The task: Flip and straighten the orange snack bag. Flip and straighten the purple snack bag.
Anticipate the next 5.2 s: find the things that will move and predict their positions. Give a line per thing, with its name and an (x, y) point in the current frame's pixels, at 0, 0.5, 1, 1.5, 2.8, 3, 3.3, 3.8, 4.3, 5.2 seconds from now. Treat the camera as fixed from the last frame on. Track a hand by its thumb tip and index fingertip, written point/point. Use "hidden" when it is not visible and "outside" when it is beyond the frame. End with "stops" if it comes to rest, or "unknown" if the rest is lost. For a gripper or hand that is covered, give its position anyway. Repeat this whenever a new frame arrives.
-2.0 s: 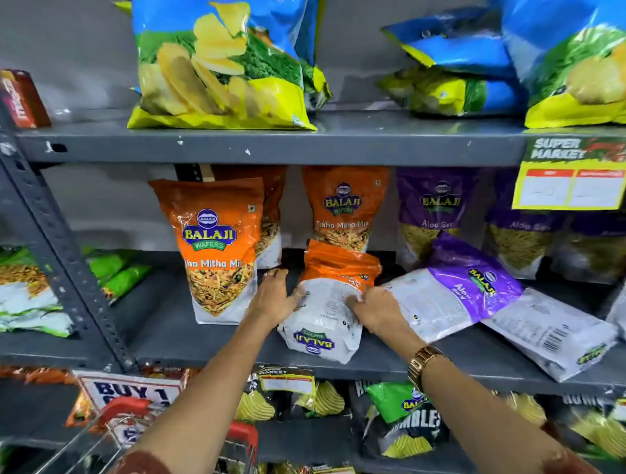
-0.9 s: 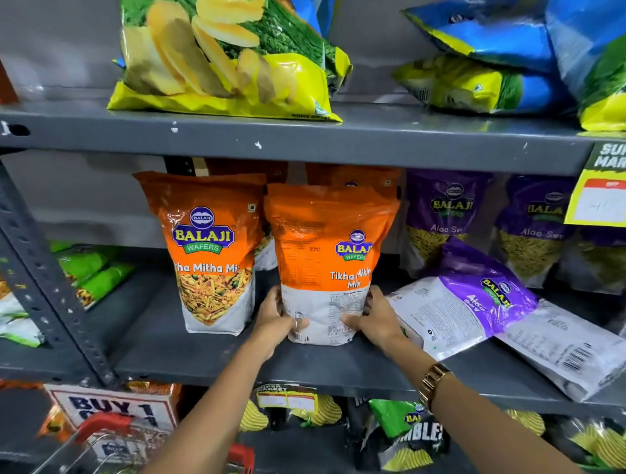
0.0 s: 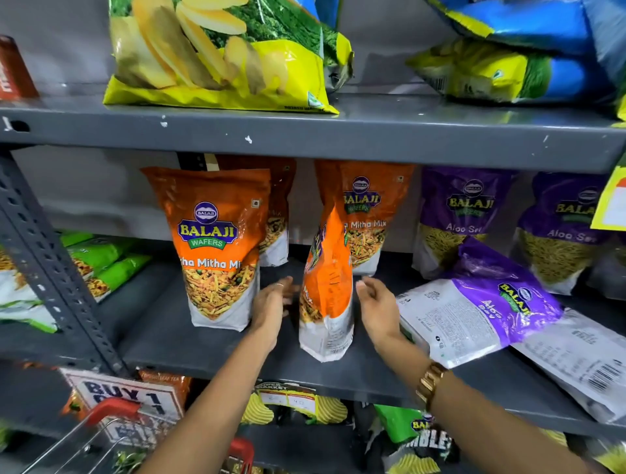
purple Balaji Aloo Sev bag: (477, 307) (477, 307) (477, 307) (477, 307) (452, 275) (446, 275) (456, 276) (456, 294) (468, 288) (469, 290)
left hand: (288, 280)/(300, 283) (298, 264)/(297, 271) (295, 301)/(284, 291) (318, 288)/(308, 286) (421, 332)/(404, 299) (416, 331)/(405, 305) (405, 281)/(425, 287) (408, 300)/(421, 306) (420, 290)/(397, 275) (461, 338)/(459, 335)
right hand: (358, 281)/(356, 280) (347, 316)/(342, 309) (361, 296)/(345, 291) (433, 297)/(428, 289) (480, 309)/(481, 283) (477, 309)/(478, 294) (475, 324)/(487, 313) (481, 305)/(474, 298) (492, 341)/(482, 325) (549, 308)/(547, 302)

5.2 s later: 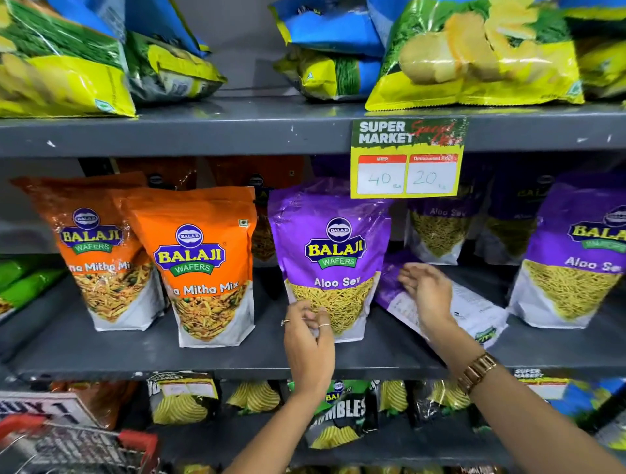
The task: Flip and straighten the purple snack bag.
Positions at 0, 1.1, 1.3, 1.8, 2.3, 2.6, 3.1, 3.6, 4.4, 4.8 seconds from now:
purple Balaji Aloo Sev bag: (450, 303) (436, 297) (442, 266) (440, 252) (450, 260) (451, 257) (452, 252) (451, 251) stops
left hand: (323, 308)/(319, 305) (450, 319)/(435, 307) (443, 304)/(426, 275) (405, 277)/(416, 264) (434, 302)/(440, 298) (410, 250)/(403, 255) (428, 279)/(395, 270) (426, 248)/(396, 245) (403, 263)/(406, 274) (401, 273)/(408, 280)
right hand: (410, 275)/(404, 269) (469, 284)/(472, 288) (476, 277)/(474, 264) (477, 301)/(480, 283) (471, 287)/(459, 275) (476, 318)/(474, 312) (486, 288)/(474, 285) (506, 251)/(499, 244) (482, 281)/(469, 280) (484, 286)/(469, 284)

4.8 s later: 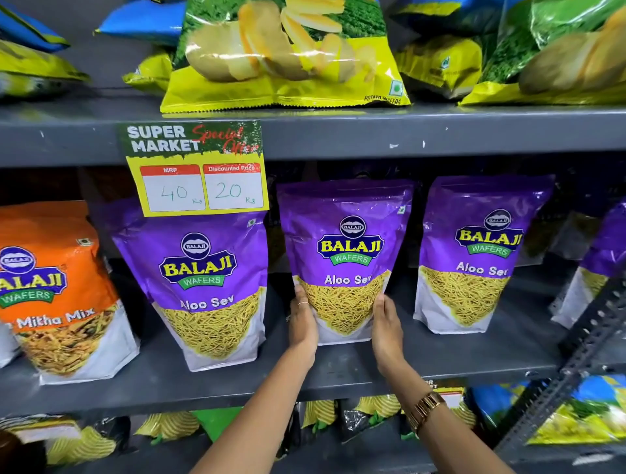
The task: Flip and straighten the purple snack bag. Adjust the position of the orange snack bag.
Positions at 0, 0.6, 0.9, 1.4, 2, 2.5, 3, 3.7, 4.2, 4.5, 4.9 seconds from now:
orange Balaji Tikha Mitha Mix bag: (47, 293) (47, 293) (47, 293) (47, 293) (47, 293) (47, 293) (47, 293) (57, 289) (81, 278) (85, 276) (69, 275)
purple Balaji Aloo Sev bag: (201, 283) (201, 283) (201, 283) (209, 277) (210, 272) stops
left hand: (296, 285)/(311, 291) (234, 313)/(250, 313) (175, 306)/(165, 312) (185, 298)/(189, 296) (172, 279)/(176, 275) (141, 232)/(147, 231) (95, 267)/(107, 260) (47, 325)/(11, 303) (74, 318)/(60, 294) (69, 323)/(55, 296) outside
right hand: (381, 295)/(371, 292) (337, 298)/(336, 292) (263, 305)/(272, 290) (225, 307)/(251, 292) (232, 290)/(253, 284) (272, 236)/(267, 231) (222, 275)/(227, 260) (56, 357)/(114, 298) (88, 340)/(121, 294) (104, 338)/(133, 291) (27, 346)/(34, 328)

